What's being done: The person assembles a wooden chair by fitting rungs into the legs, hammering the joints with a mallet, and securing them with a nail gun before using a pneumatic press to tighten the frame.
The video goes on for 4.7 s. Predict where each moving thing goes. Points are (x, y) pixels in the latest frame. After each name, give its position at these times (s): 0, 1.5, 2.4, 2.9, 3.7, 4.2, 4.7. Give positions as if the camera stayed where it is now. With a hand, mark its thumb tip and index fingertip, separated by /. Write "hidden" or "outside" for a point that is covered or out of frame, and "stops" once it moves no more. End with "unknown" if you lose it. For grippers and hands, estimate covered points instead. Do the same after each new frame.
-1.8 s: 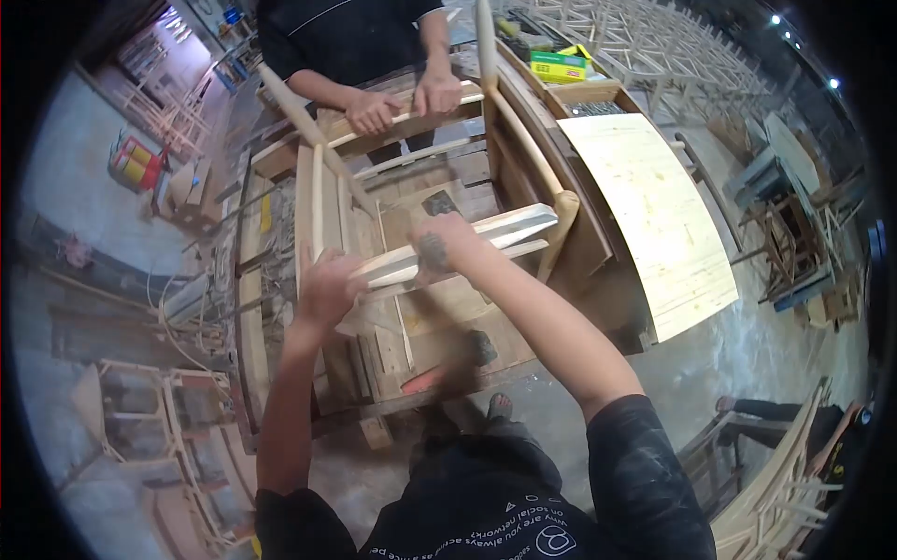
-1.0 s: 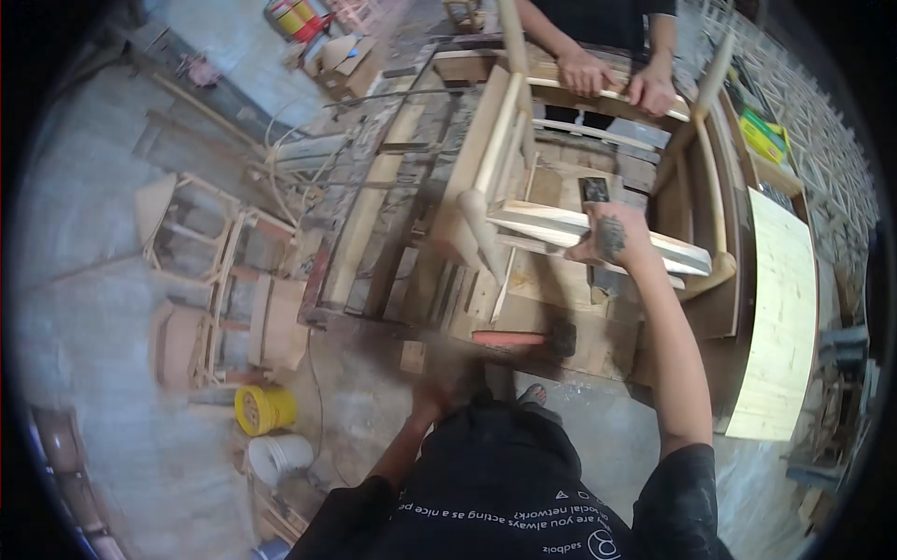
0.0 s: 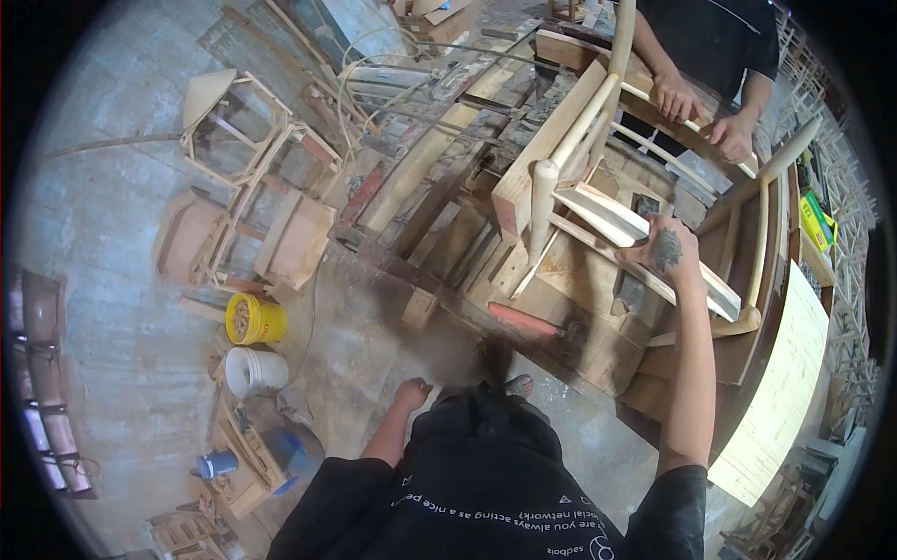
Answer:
left hand: (432, 386)/(425, 387) (341, 179)/(334, 179) (358, 167)/(352, 168) (360, 166)/(354, 169) (358, 169)/(349, 171) (355, 167)/(350, 171) (358, 164)/(343, 169)

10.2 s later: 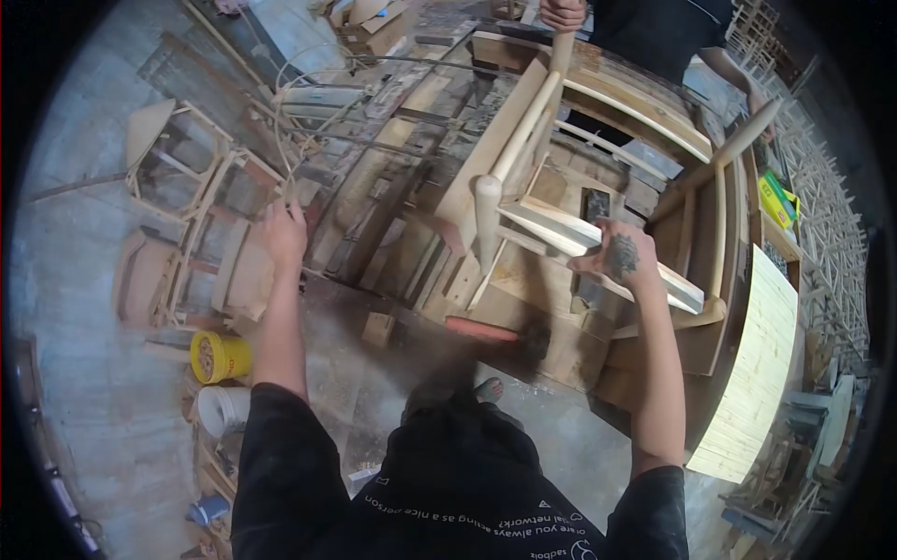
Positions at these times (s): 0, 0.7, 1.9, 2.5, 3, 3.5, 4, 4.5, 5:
left hand: (294, 201)/(286, 205) (297, 199)/(290, 209) (293, 202)/(289, 203) (295, 203)/(287, 203) (294, 203)/(286, 203) (286, 202)/(284, 204) (310, 142)/(314, 146) (322, 139)/(323, 133) (322, 143)/(323, 135)
right hand: (576, 268)/(599, 235) (575, 271)/(601, 233) (573, 269)/(600, 231) (574, 268)/(599, 226) (573, 268)/(603, 225) (573, 267)/(602, 231) (595, 277)/(622, 254) (594, 273)/(623, 262) (606, 286)/(633, 278)

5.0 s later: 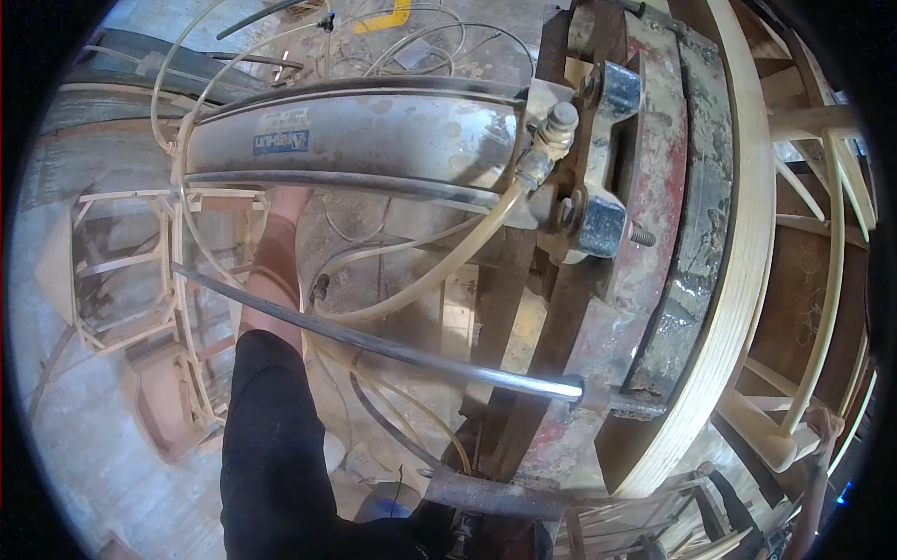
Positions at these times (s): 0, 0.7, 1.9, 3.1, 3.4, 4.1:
left hand: (308, 170)/(303, 154) (307, 169)/(299, 152) (307, 159)/(300, 155) (286, 528)/(231, 458) outside/(400, 559) outside

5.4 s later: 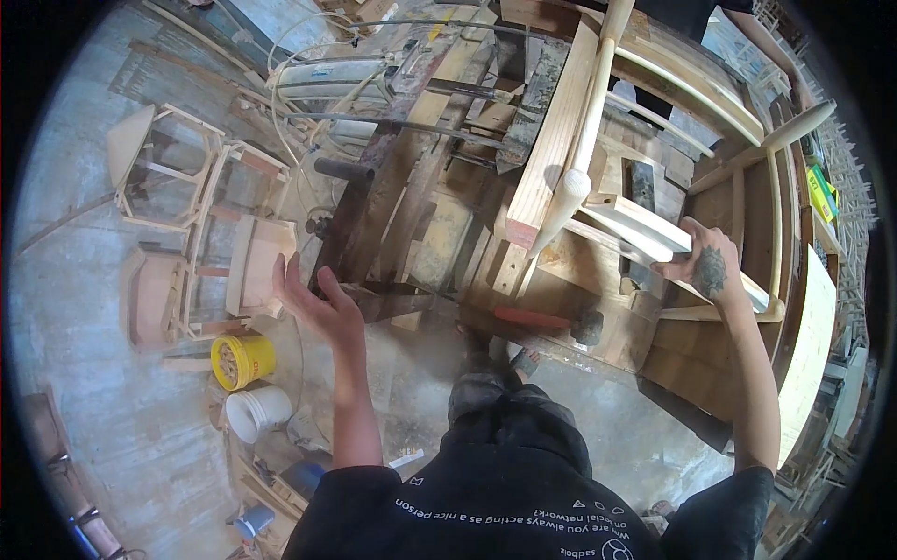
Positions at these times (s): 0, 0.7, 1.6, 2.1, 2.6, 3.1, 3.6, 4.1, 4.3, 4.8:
red-handled rubber mallet: (555, 323) (555, 323) (555, 323) (559, 336) (439, 248) (324, 214) (414, 210) (518, 240) (384, 189) (444, 341)
left hand: (322, 267)/(296, 254) (327, 264)/(302, 254) (608, 325)/(610, 302) (545, 347)/(545, 340) (338, 217)/(363, 227) (262, 202)/(295, 207) (330, 173)/(355, 197) (428, 202)/(420, 219) (442, 254)/(413, 260) (438, 373)/(434, 356)

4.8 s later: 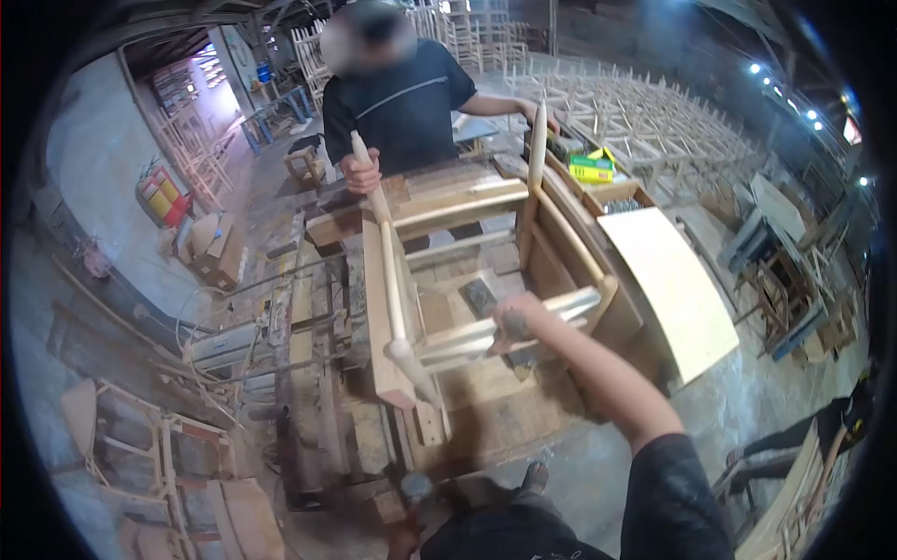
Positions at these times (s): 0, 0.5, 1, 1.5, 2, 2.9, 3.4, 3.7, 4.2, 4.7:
red-handled rubber mallet: (413, 501) (470, 461) (463, 426) (482, 456) (456, 480) (469, 451) (490, 416) (495, 408) (491, 419) (491, 419)
left hand: (424, 524)/(414, 515) (466, 489)/(455, 481) (478, 448)/(474, 456) (475, 479)/(464, 477) (454, 506)/(444, 497) (471, 477)/(460, 470) (486, 438)/(487, 432) (499, 425)/(498, 420) (443, 492)/(439, 480) (390, 480)/(384, 469)

